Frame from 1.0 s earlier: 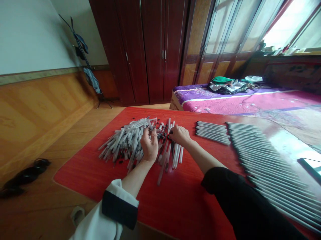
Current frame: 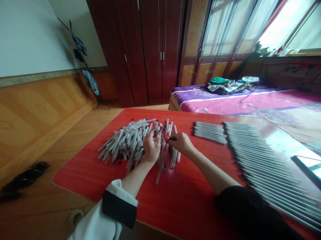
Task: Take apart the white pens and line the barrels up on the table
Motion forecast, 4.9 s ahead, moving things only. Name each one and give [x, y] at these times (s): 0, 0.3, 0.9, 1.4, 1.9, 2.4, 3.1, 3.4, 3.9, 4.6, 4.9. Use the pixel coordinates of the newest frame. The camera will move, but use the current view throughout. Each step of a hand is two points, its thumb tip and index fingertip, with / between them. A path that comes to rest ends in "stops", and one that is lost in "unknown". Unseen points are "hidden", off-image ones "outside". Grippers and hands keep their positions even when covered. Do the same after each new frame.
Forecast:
white pen with black tip: [156, 129] [160, 131] [169, 139] [172, 139] [172, 138] [173, 138] [172, 139] [171, 140] [171, 142] [162, 135] [153, 129]
left hand: [159, 133]/[160, 133] [163, 135]/[163, 135] [172, 141]/[173, 139] [173, 143]/[175, 142] [173, 141]/[172, 139] [173, 141]/[173, 140] [173, 142]/[173, 139] [173, 143]/[173, 139] [173, 145]/[175, 143] [166, 136]/[167, 136] [155, 130]/[157, 132]
right hand: [170, 140]/[169, 140] [171, 145]/[170, 146] [178, 141]/[175, 141] [178, 141]/[176, 143] [184, 134]/[183, 134] [184, 134]/[182, 134] [183, 135]/[180, 136] [181, 137]/[180, 138] [179, 139]/[177, 140] [181, 136]/[179, 138] [174, 149]/[174, 150]

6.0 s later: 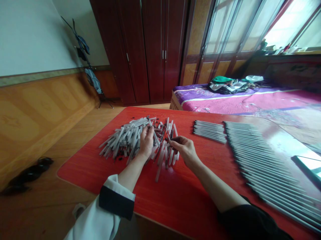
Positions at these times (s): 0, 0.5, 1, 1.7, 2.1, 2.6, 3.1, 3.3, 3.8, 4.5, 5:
white pen with black tip: [150, 126] [161, 132] [172, 139] [171, 141] [173, 141] [174, 140] [172, 140] [172, 140] [172, 140] [164, 134] [156, 130]
left hand: [153, 126]/[155, 129] [164, 132]/[164, 133] [172, 143]/[172, 141] [172, 144]/[172, 142] [171, 144]/[172, 144] [170, 145]/[172, 143] [170, 145]/[172, 144] [171, 145]/[172, 145] [171, 144]/[171, 143] [166, 137]/[165, 136] [161, 130]/[160, 131]
right hand: [169, 142]/[169, 143] [177, 139]/[176, 140] [183, 133]/[182, 138] [181, 135]/[177, 136] [180, 136]/[177, 136] [179, 137]/[177, 137] [179, 136]/[178, 139] [179, 135]/[179, 140] [182, 134]/[181, 139] [192, 138]/[190, 128] [183, 134]/[181, 136]

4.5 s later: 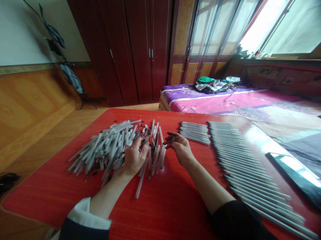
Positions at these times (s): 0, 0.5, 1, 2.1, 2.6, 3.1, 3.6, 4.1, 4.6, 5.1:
white pen with black tip: [144, 142] [132, 139] [140, 141] [145, 143] [143, 141] [171, 140] [192, 143] [197, 150] stops
left hand: [148, 144]/[147, 142] [141, 137]/[141, 138] [140, 136]/[138, 137] [144, 139]/[143, 140] [144, 138]/[142, 139] [150, 144]/[148, 136] [137, 138]/[136, 134] [137, 138]/[137, 134] [138, 139]/[138, 134] [156, 156]/[162, 155]
right hand: [176, 143]/[174, 132] [166, 140]/[165, 142] [160, 147]/[159, 144] [160, 149]/[159, 148] [157, 147]/[155, 147] [182, 144]/[182, 144] [200, 143]/[199, 144] [162, 150]/[164, 151] [154, 142]/[159, 140] [163, 136]/[163, 140]

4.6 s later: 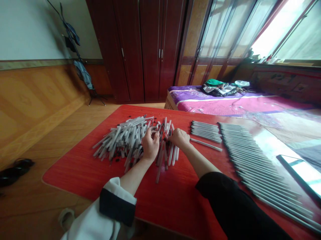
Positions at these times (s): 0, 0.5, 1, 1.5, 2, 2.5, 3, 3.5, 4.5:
white pen barrel: hidden hidden hidden hidden [174, 152] [174, 147] [170, 137] [172, 138] [169, 129]
thin pen ink refill: hidden [181, 128] [190, 137] [185, 139] [192, 136] [192, 136] [190, 134] [191, 134] hidden
translucent white pen barrel: [178, 152] [178, 152] [178, 152] [178, 154] [179, 156] [185, 151] [181, 162] stops
left hand: [157, 132]/[157, 128] [173, 149]/[179, 148] [177, 154]/[182, 153] [176, 158]/[182, 157] [177, 156]/[185, 157] [182, 151]/[185, 150] [172, 138]/[172, 137] [172, 140]/[173, 139] [167, 134]/[167, 132]
right hand: [169, 137]/[173, 136] [180, 131]/[180, 135] [190, 139]/[185, 133] [185, 142]/[180, 137] [195, 133]/[190, 135] [198, 132]/[194, 134] [203, 130]/[198, 133] [202, 130]/[197, 133] [185, 136]/[182, 135]

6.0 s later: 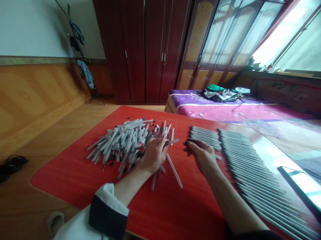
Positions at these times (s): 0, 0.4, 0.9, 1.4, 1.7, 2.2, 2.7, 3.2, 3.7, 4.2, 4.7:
white pen barrel: [170, 143] [174, 146] [174, 147] stops
left hand: [168, 145]/[170, 144] [172, 149]/[172, 147] [172, 149]/[173, 148] [171, 149]/[173, 146] [171, 149]/[174, 147] [172, 150]/[174, 148] stops
right hand: [188, 143]/[186, 141] [187, 145]/[185, 143] [185, 147]/[184, 145] [183, 147]/[182, 149] [185, 145]/[182, 145] [184, 147]/[182, 147] [185, 145]/[183, 150] [185, 146]/[182, 147] [184, 147]/[182, 149] [184, 147]/[182, 146] [184, 146]/[183, 152]

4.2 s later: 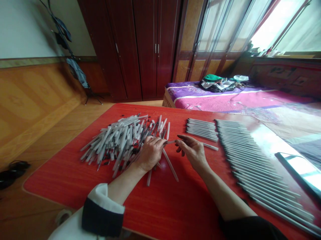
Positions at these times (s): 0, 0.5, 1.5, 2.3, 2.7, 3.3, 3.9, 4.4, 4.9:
white pen barrel: [167, 142] [167, 144] [138, 125] [151, 131] [159, 136] [162, 137] [163, 139] [195, 144] [198, 139]
left hand: [165, 145]/[168, 142] [165, 145]/[169, 144] [140, 128]/[141, 126] [151, 129]/[149, 129] [160, 135]/[157, 134] [160, 135]/[157, 135] [166, 139]/[164, 137] [165, 139]/[162, 131] [165, 154]/[171, 156]
right hand: [178, 141]/[176, 140] [178, 140]/[178, 146] [151, 126]/[149, 127] [176, 140]/[176, 140] [179, 141]/[179, 140] [176, 142]/[175, 144] [172, 145]/[170, 147] [207, 145]/[205, 148] [205, 142]/[204, 143]

